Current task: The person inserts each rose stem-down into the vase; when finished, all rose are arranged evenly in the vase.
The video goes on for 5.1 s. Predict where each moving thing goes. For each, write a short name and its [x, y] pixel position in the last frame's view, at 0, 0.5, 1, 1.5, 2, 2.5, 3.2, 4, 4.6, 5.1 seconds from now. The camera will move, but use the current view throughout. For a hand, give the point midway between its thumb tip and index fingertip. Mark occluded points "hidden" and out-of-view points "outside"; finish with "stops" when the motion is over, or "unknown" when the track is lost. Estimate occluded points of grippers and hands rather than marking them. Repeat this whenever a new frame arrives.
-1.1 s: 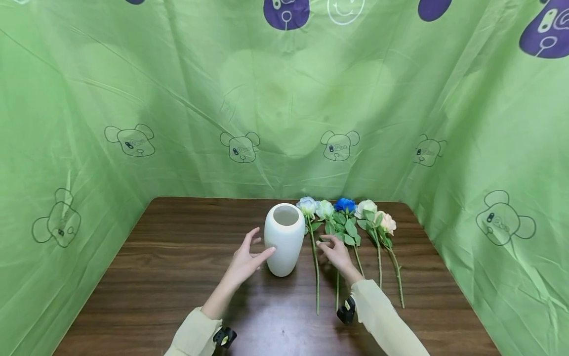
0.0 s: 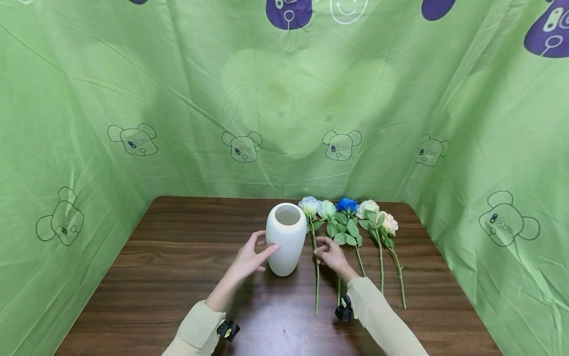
pale blue rose: [309, 206] [317, 193] [336, 167] [368, 134] [420, 110] [357, 93] [260, 139] [254, 173] [267, 187] [267, 187]
right hand: [315, 246] [321, 240] [332, 224] [347, 200] [363, 171] [324, 175] [286, 202] [285, 215] [316, 209] [331, 228]

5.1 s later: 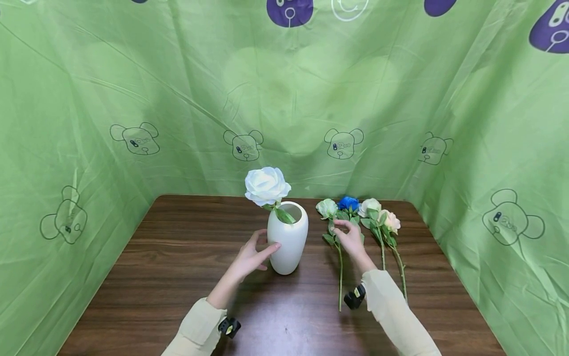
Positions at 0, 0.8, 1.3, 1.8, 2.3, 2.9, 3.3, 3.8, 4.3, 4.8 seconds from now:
pale green rose: [326, 209] [327, 208] [326, 207] [330, 189] [348, 154] [401, 106] [403, 85] [334, 99] [310, 99] [275, 135]
right hand: [333, 226] [340, 249] [336, 249] [337, 241] [346, 221] [363, 182] [354, 166] [319, 182] [310, 181] [296, 203]

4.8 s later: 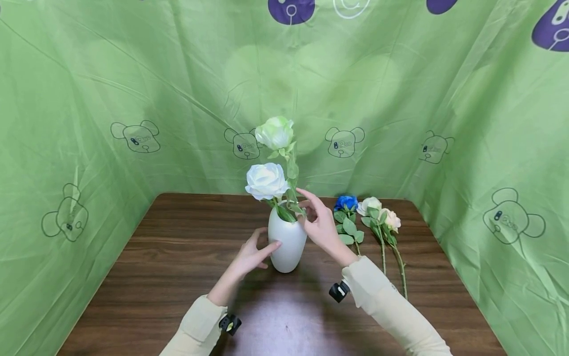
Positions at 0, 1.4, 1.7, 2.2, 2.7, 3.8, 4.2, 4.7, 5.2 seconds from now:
pale green rose: [276, 133] [275, 160] stops
deep blue rose: [347, 203] [347, 203] [347, 203] [346, 204] [346, 203] [355, 157] [388, 135] [417, 104] [399, 73]
right hand: [297, 202] [342, 219] [354, 231] [359, 246] [353, 245] [341, 218] [354, 202] [359, 167] [337, 155]

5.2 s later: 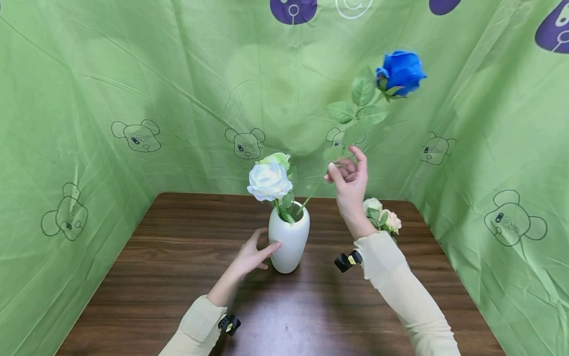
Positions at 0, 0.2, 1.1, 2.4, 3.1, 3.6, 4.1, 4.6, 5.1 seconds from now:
deep blue rose: [402, 73] [362, 80] [308, 148] [303, 155] [309, 166] stops
right hand: [339, 156] [320, 166] [304, 200] [300, 177] [304, 187] [332, 197] [356, 222] [383, 240] [387, 250]

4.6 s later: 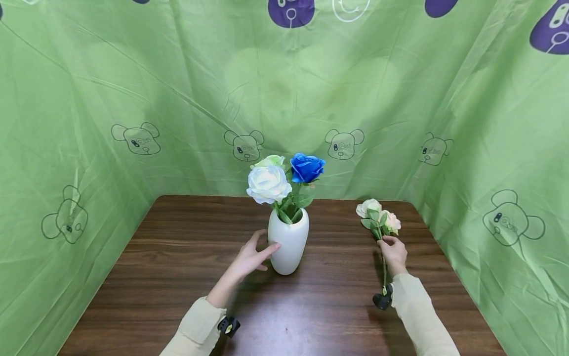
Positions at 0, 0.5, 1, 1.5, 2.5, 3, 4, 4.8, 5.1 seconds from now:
cream white rose: [368, 209] [368, 209] [367, 209] [357, 206] [339, 149] [364, 111] [323, 98] [302, 147] [301, 148]
right hand: [382, 241] [386, 250] [379, 251] [365, 244] [343, 214] [348, 189] [310, 183] [297, 202] [297, 187]

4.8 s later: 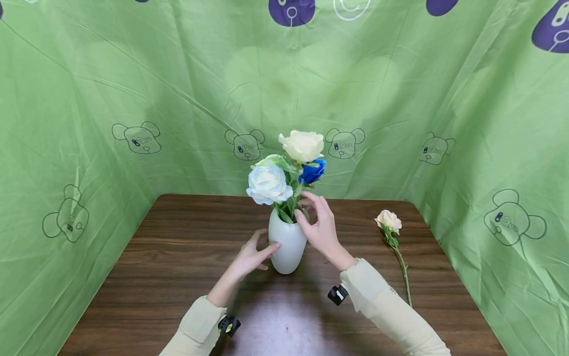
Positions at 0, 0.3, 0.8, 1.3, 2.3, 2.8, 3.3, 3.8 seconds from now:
cream white rose: [302, 146] [301, 147] [285, 166] [292, 177] stops
right hand: [297, 201] [298, 187] [289, 202] [293, 210] [342, 210] [359, 226] [383, 238] [400, 250]

